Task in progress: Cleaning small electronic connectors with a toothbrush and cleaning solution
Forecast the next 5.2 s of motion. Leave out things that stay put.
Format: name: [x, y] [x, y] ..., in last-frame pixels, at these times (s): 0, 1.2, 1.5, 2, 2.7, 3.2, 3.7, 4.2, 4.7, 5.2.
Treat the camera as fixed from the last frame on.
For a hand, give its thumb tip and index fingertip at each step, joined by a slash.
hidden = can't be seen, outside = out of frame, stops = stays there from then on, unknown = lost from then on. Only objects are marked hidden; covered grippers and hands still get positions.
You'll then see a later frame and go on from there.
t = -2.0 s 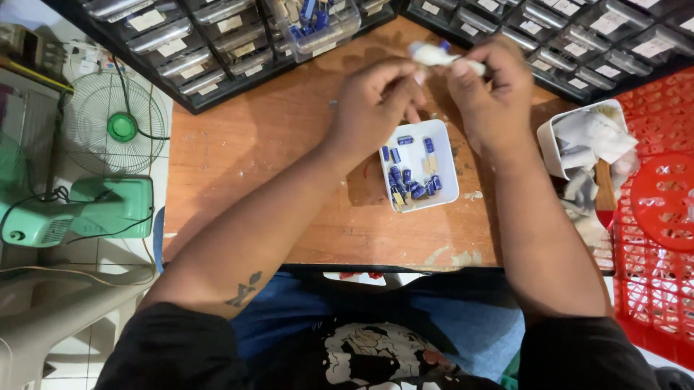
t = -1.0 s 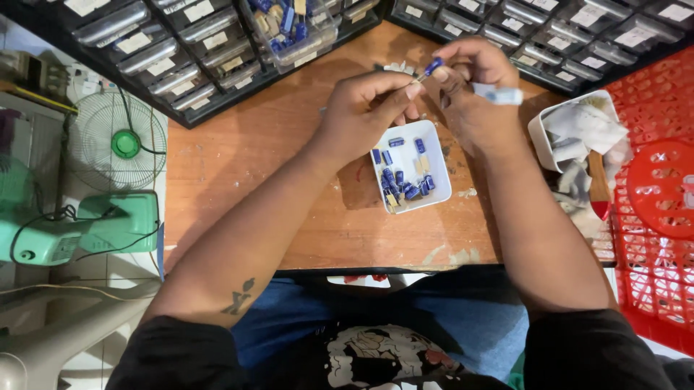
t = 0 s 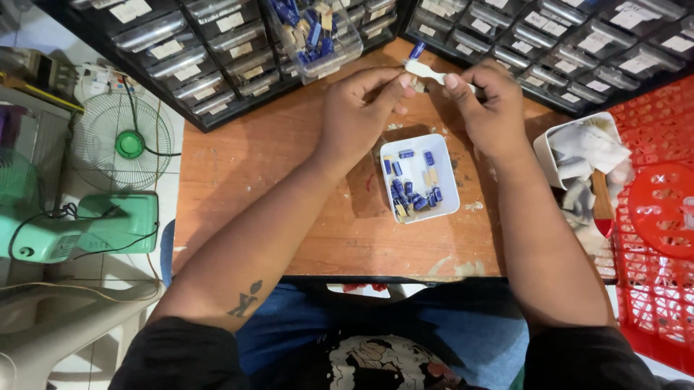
white toothbrush: [453, 81] [452, 81] [452, 83] [465, 75] [486, 100] [498, 99] [495, 100] [495, 99] [483, 100] [454, 83]
blue capacitor with wire leads: [416, 51] [408, 53] [417, 58] [407, 50] [440, 86] [445, 87] [443, 91] [440, 93] [430, 72] [409, 46]
left hand: [407, 80]/[413, 76] [402, 81]/[410, 74] [411, 88]/[412, 92] [400, 77]/[405, 80] [427, 109]/[427, 105] [424, 106]/[429, 102] [423, 108]/[425, 101] [422, 104]/[417, 116] [406, 95]/[412, 90] [400, 74]/[403, 69]
right hand: [447, 77]/[449, 90] [450, 74]/[455, 92] [448, 77]/[452, 90] [461, 70]/[466, 91] [448, 85]/[451, 64] [454, 87]/[458, 78] [450, 90]/[446, 74] [446, 92]/[434, 90] [446, 91]/[440, 75] [450, 81]/[451, 99]

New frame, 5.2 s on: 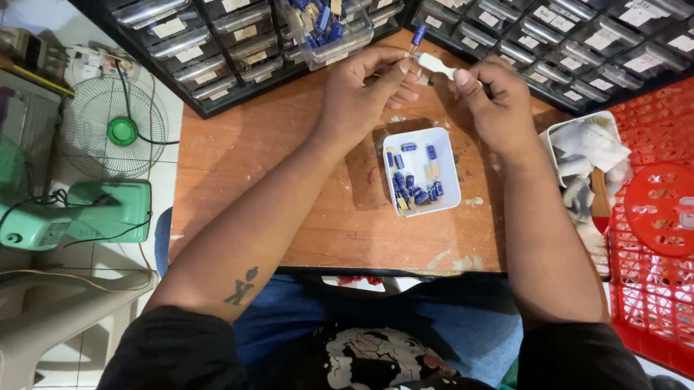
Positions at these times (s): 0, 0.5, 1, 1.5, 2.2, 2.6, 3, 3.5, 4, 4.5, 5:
white toothbrush: [461, 76] [455, 79] [470, 74] [475, 71] [473, 70] [485, 60] [460, 76] [473, 67] [479, 69] stops
blue capacitor with wire leads: [419, 36] [431, 51] [437, 51] [434, 47] [439, 48] [431, 37] [449, 64] [438, 44] stops
left hand: [408, 65]/[411, 60] [422, 86]/[421, 89] [418, 77]/[422, 67] [420, 74]/[422, 66] [421, 78]/[422, 67] [414, 69]/[418, 62] [429, 92]/[432, 84] [421, 78]/[426, 70] [415, 74]/[421, 65] [419, 76]/[424, 65] [413, 80]/[418, 65]
right hand: [457, 74]/[457, 92] [451, 75]/[458, 82] [465, 71]/[476, 72] [472, 66]/[482, 67] [470, 67]/[481, 66] [487, 58]/[498, 63] [457, 71]/[465, 78] [468, 64]/[476, 76] [477, 63]/[480, 77] stops

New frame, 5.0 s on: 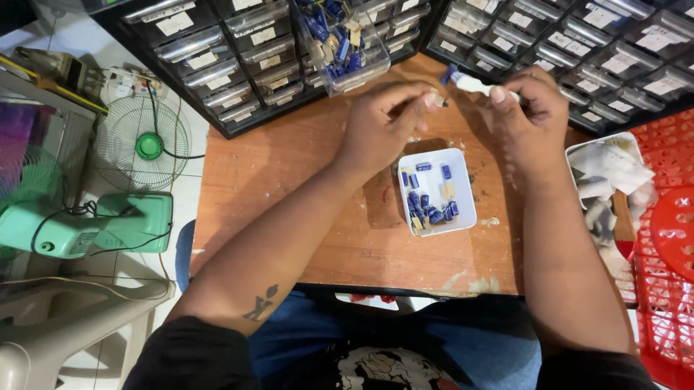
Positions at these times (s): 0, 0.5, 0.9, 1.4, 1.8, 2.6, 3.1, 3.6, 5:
white toothbrush: [497, 92] [491, 93] [490, 95] [496, 92] [502, 89] [503, 90] [490, 92] [495, 96] [483, 99]
blue capacitor with wire leads: [449, 74] [459, 81] [457, 78] [448, 71] [440, 65] [446, 73] [449, 75] [440, 75] [451, 92]
left hand: [428, 105]/[432, 91] [441, 109]/[445, 98] [437, 105]/[441, 99] [432, 100]/[435, 93] [424, 90]/[432, 89] [429, 106]/[434, 94] [435, 104]/[439, 93] [423, 101]/[426, 84] [430, 105]/[432, 94]
right hand: [493, 87]/[497, 103] [488, 89]/[492, 104] [487, 90]/[494, 104] [494, 87]/[504, 105] [501, 85]/[510, 105] [501, 86]/[509, 108] [487, 88]/[500, 111] [497, 86]/[506, 132] [491, 89]/[497, 132]

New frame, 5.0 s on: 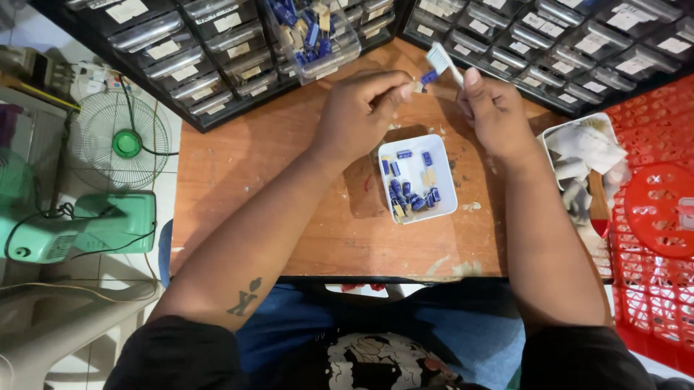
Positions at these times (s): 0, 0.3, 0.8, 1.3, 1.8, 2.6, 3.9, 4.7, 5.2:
white toothbrush: [462, 83] [469, 77] [454, 86] [467, 84] [464, 78] [482, 93] [548, 44] [465, 88] [459, 83]
blue capacitor with wire leads: [429, 77] [425, 76] [420, 71] [409, 48] [430, 76] [442, 89] hidden hidden hidden
left hand: [408, 91]/[410, 79] [403, 91]/[407, 85] [400, 85]/[403, 82] [389, 76]/[389, 56] [402, 91]/[409, 74] [414, 95]/[419, 93] [418, 92]/[389, 112] [420, 153]/[406, 152] [398, 159]/[396, 163]
right hand: [469, 72]/[477, 117] [480, 70]/[481, 117] [459, 78]/[472, 120] [474, 70]/[477, 116] [473, 69]/[483, 117] [441, 93]/[455, 66] [510, 23]/[504, 32] [460, 87]/[452, 75] [452, 78]/[448, 73]

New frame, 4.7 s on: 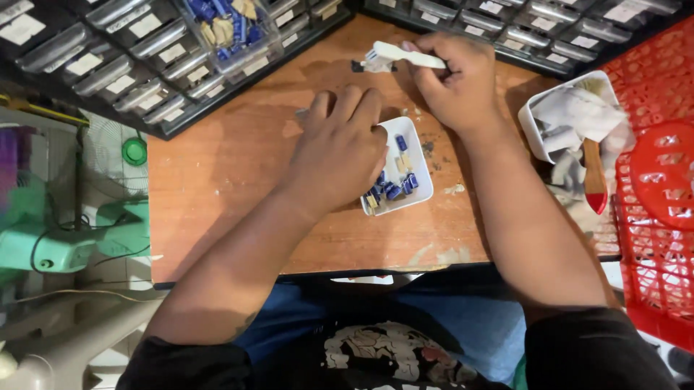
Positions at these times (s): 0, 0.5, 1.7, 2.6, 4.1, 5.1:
white toothbrush: [425, 61] [416, 57] [407, 60] [426, 52] [430, 37] [414, 53]
blue capacitor with wire leads: [374, 144] [378, 144] [363, 55] [367, 54] [369, 39] [364, 56]
left hand: [380, 140]/[366, 141] [363, 148]/[361, 153] [361, 76]/[362, 55] [364, 66]/[366, 51] [370, 52]/[371, 37] [364, 61]/[358, 42]
right hand: [419, 60]/[408, 49] [408, 52]/[403, 47] [401, 54]/[425, 66] [420, 41]/[449, 67] [425, 30]/[456, 59] [411, 44]/[423, 68]

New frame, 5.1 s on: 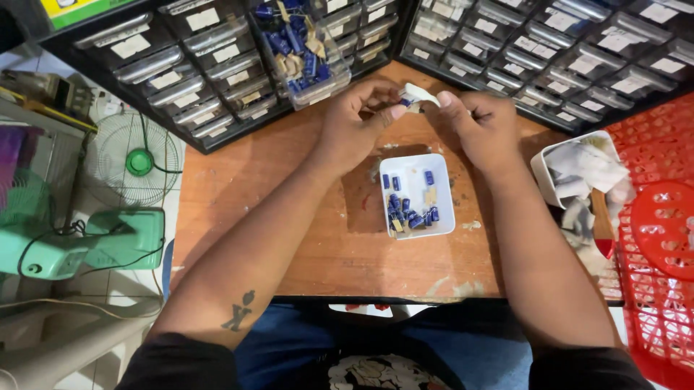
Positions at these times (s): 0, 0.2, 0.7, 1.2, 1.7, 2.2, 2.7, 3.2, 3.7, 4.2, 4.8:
white toothbrush: [445, 104] [457, 95] [447, 104] [447, 105] [452, 92] [440, 103] [445, 97] [439, 104] [451, 95] [439, 103] [442, 104]
blue capacitor with wire leads: [404, 102] [396, 91] [398, 92] [398, 95] [400, 85] [402, 81] [391, 77] [403, 86] [392, 83] [394, 87] [396, 88]
left hand: [404, 106]/[401, 90] [399, 100]/[394, 85] [401, 100]/[395, 86] [403, 103]/[395, 87] [400, 97]/[391, 79] [398, 97]/[385, 73] [391, 95]/[383, 78] [399, 103]/[393, 82] [391, 97]/[387, 84] stops

